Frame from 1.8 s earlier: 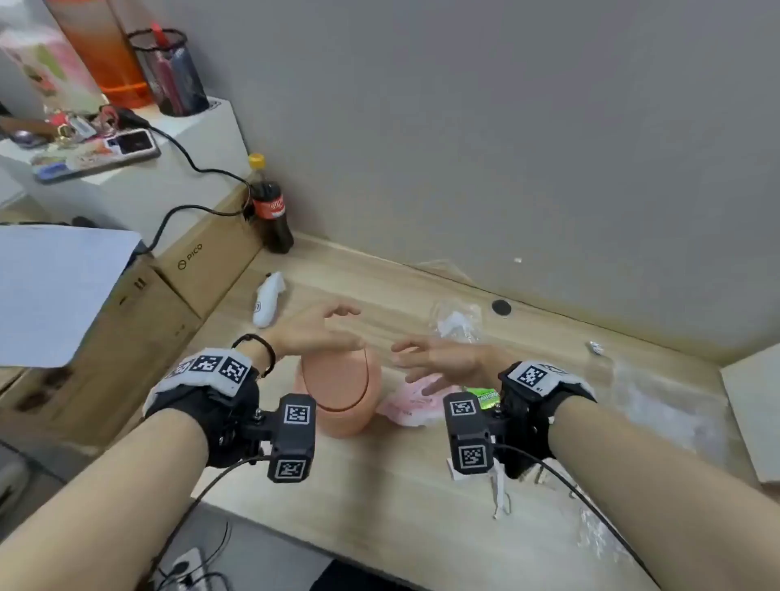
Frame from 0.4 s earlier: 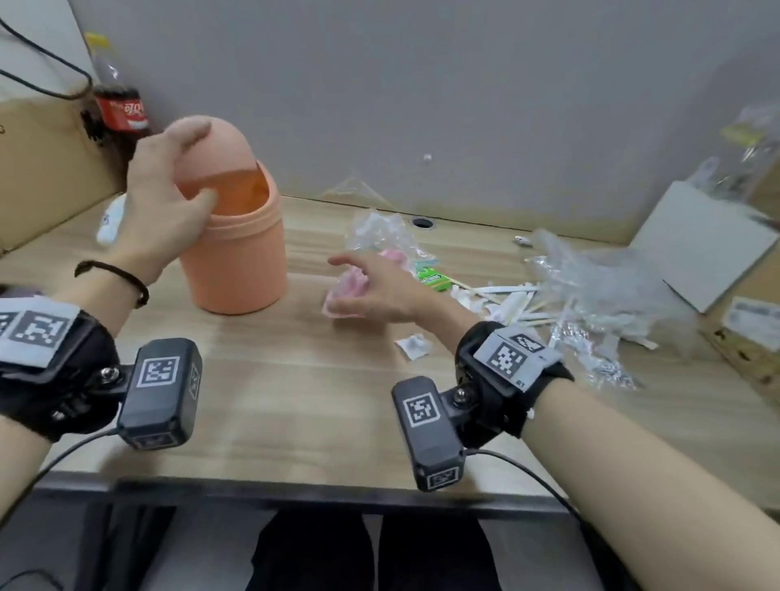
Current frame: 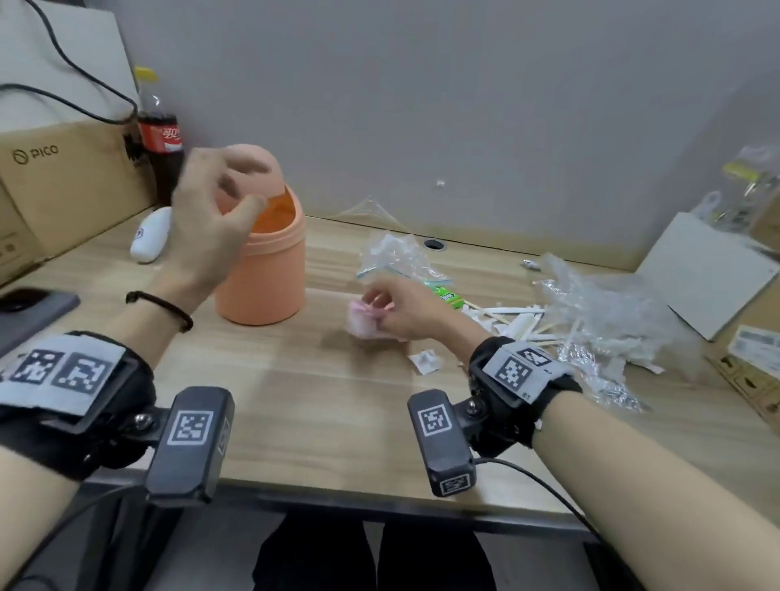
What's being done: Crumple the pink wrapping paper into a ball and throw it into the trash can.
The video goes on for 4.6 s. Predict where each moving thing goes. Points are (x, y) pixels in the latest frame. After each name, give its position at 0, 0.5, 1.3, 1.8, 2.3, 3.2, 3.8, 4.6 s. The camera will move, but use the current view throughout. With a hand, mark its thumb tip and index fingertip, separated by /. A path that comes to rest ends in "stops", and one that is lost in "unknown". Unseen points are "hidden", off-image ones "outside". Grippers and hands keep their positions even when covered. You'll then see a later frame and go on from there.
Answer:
pink wrapping paper: (367, 317) (417, 284) (404, 286) (403, 288) (399, 293) (410, 276) (395, 265) (418, 278)
small crinkled clear wrapper: (602, 378) (590, 342) (572, 283) (423, 228) (418, 234) (410, 246) hidden hidden
left hand: (261, 196)/(272, 169) (428, 276)/(429, 243) (401, 270)/(396, 252) (391, 254)/(395, 247) (399, 248)/(398, 247) (408, 255)/(404, 241) (389, 286)/(392, 274) (416, 274)/(416, 264)
right hand: (369, 315)/(363, 304) (447, 268)/(436, 256) (589, 263)/(578, 267) (438, 251)/(431, 227) (426, 221)/(382, 240) (416, 270)/(411, 256) (398, 256)/(402, 255) (414, 278)/(407, 264)

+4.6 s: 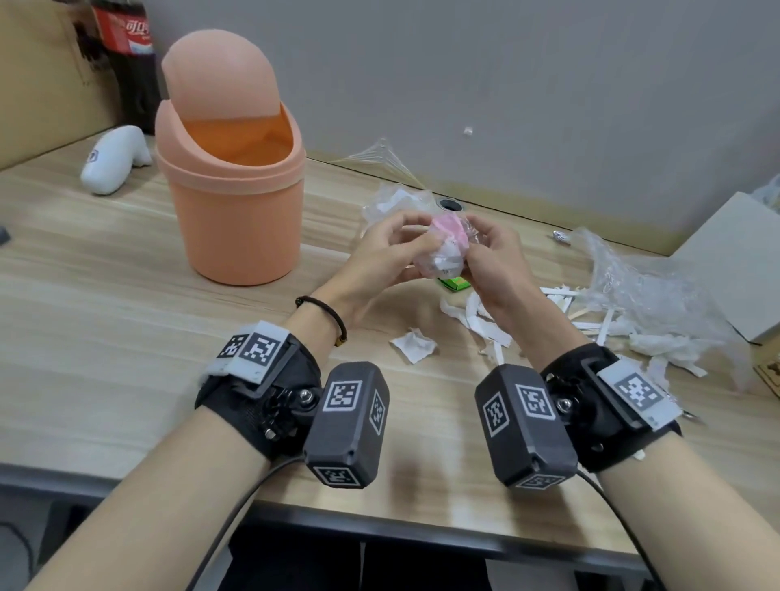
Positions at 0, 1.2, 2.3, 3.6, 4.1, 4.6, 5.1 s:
pink wrapping paper: (447, 244) (427, 240) (416, 225) (450, 221) (430, 139) (424, 132) (398, 97)
left hand: (441, 238)/(441, 226) (425, 224)/(420, 218) (420, 216)/(415, 219) (450, 239)/(443, 204) (435, 142)/(430, 113) (432, 127)/(422, 108) (397, 74)/(396, 68)
right hand: (437, 243)/(431, 225) (415, 216)/(405, 235) (455, 216)/(438, 183) (455, 226)/(439, 221) (444, 142)/(409, 129) (445, 128)/(427, 116) (394, 114)/(384, 85)

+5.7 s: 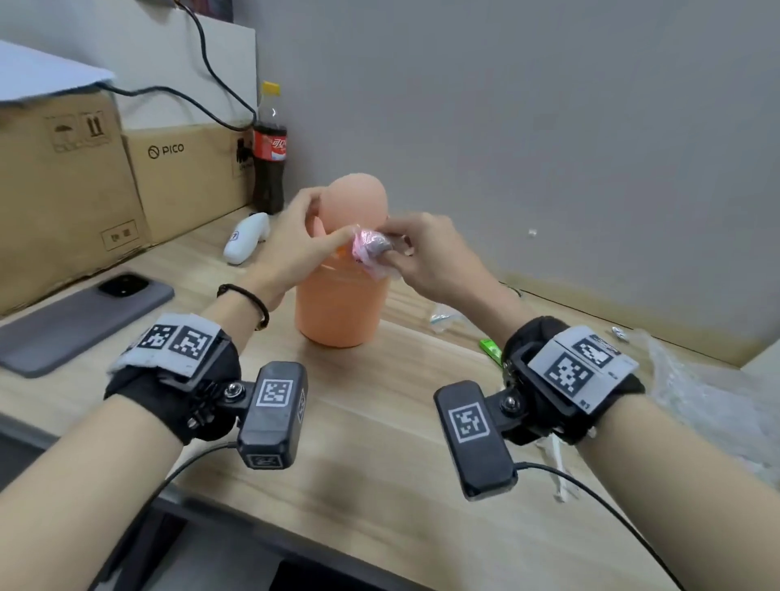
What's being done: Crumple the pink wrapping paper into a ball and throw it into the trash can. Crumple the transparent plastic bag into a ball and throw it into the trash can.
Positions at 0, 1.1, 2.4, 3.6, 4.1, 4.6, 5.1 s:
clear zip bag: (445, 318) (445, 318) (445, 318) (445, 318) (475, 334) (495, 252) (468, 307)
large transparent plastic bag: (719, 408) hidden hidden (722, 409) (722, 400) (691, 246) (507, 225)
left hand: (357, 225)/(338, 199) (334, 236)/(339, 228) (332, 214)/(326, 236) (467, 347)/(476, 317) (462, 352)/(466, 346) (507, 282)/(511, 271) (488, 248)/(517, 262)
right hand: (384, 251)/(375, 252) (342, 266)/(367, 280) (325, 273)/(322, 266) (691, 426)/(710, 401) (733, 428)/(723, 438) (684, 258)/(658, 259) (526, 241)/(517, 228)

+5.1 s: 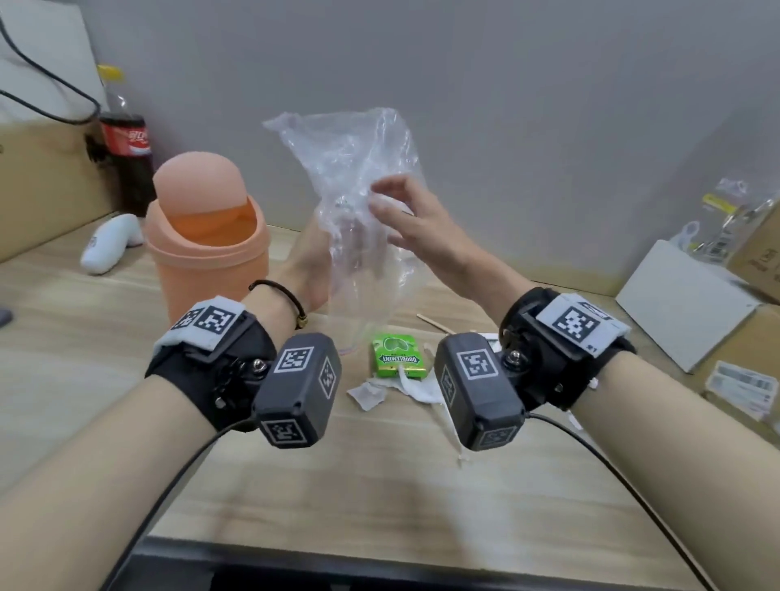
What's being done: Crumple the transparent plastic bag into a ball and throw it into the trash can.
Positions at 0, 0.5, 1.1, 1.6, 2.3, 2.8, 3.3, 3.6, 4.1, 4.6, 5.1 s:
clear zip bag: (360, 280) (385, 276) (402, 257) (428, 271) (381, 184) (349, 279) (342, 311) (357, 315) (376, 269) (372, 268) (384, 274)
large transparent plastic bag: (357, 189) (395, 209) (433, 193) (462, 217) (391, 167) (360, 206) (357, 303) (367, 310) (374, 272) (371, 272) (379, 285)
green gum pack: (399, 355) (399, 355) (399, 355) (452, 356) (442, 356) stops
left hand: (349, 215)/(371, 224) (379, 179)/(423, 216) (353, 410)/(354, 377) (443, 370)/(456, 340) (407, 275)/(406, 216) (343, 251)/(347, 227) (368, 317)/(375, 306) (360, 270)/(371, 250) (371, 281)/(365, 249) (369, 270)/(379, 265) (378, 310)/(392, 284)
right hand: (372, 201)/(369, 191) (373, 247)/(376, 227) (435, 203)/(429, 211) (454, 239)/(454, 232) (365, 200)/(381, 200) (390, 236)/(431, 204) (374, 263)/(370, 286) (379, 313)/(357, 284) (387, 275)/(387, 258) (369, 276)/(384, 248) (375, 288)/(385, 280)

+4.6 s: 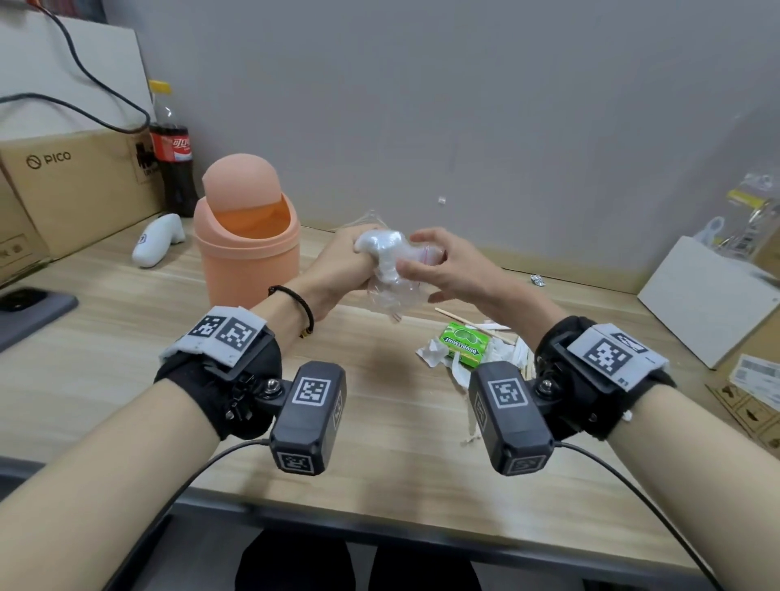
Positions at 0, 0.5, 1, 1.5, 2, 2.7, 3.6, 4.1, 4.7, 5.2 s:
clear zip bag: (395, 262) (403, 272) (410, 294) (388, 306) (409, 311) (418, 286) (423, 271) (423, 274) (433, 262) (423, 231)
large transparent plastic bag: (395, 262) (403, 272) (410, 294) (388, 306) (409, 311) (418, 286) (423, 271) (423, 274) (433, 262) (423, 231)
left hand: (393, 260)/(403, 255) (402, 292)/(415, 271) (419, 295)/(407, 282) (388, 321)/(389, 291) (394, 329)/(427, 303) (426, 289)/(427, 273) (416, 275)/(411, 271) (414, 275)/(420, 261) (429, 257)/(428, 256) (395, 233)/(420, 235)
right hand: (393, 265)/(407, 240) (399, 276)/(408, 269) (421, 298)/(416, 281) (400, 317)/(393, 299) (391, 331)/(378, 313) (408, 293)/(406, 306) (421, 284)/(396, 283) (432, 283)/(433, 277) (429, 270)/(417, 257) (417, 235)/(410, 251)

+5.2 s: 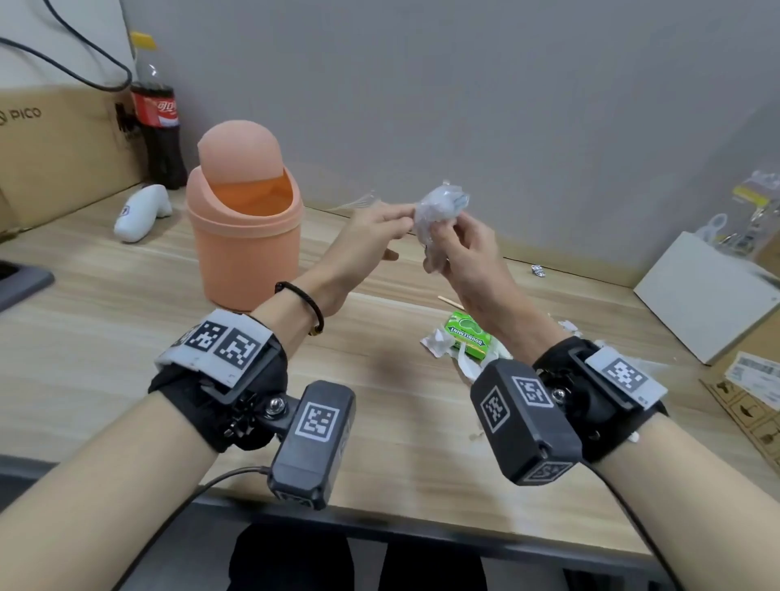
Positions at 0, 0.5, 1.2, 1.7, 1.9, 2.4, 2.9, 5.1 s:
clear zip bag: (439, 214) (395, 236) (358, 188) (289, 152) (283, 175) (247, 190) hidden hidden
large transparent plastic bag: (439, 214) (395, 236) (358, 188) (289, 152) (283, 175) (247, 190) hidden hidden
left hand: (410, 216)/(438, 219) (393, 225)/(397, 213) (349, 176)/(347, 172) (241, 132)/(270, 134) (193, 148)/(201, 104) (206, 200)/(218, 194) (219, 207)/(217, 197) (222, 220)/(226, 197)
right hand: (432, 220)/(423, 236) (390, 241)/(392, 240) (363, 193)/(350, 179) (298, 151)/(282, 170) (289, 173)/(287, 187) (238, 187)/(282, 180) (247, 195)/(276, 196) (248, 227)/(254, 229)

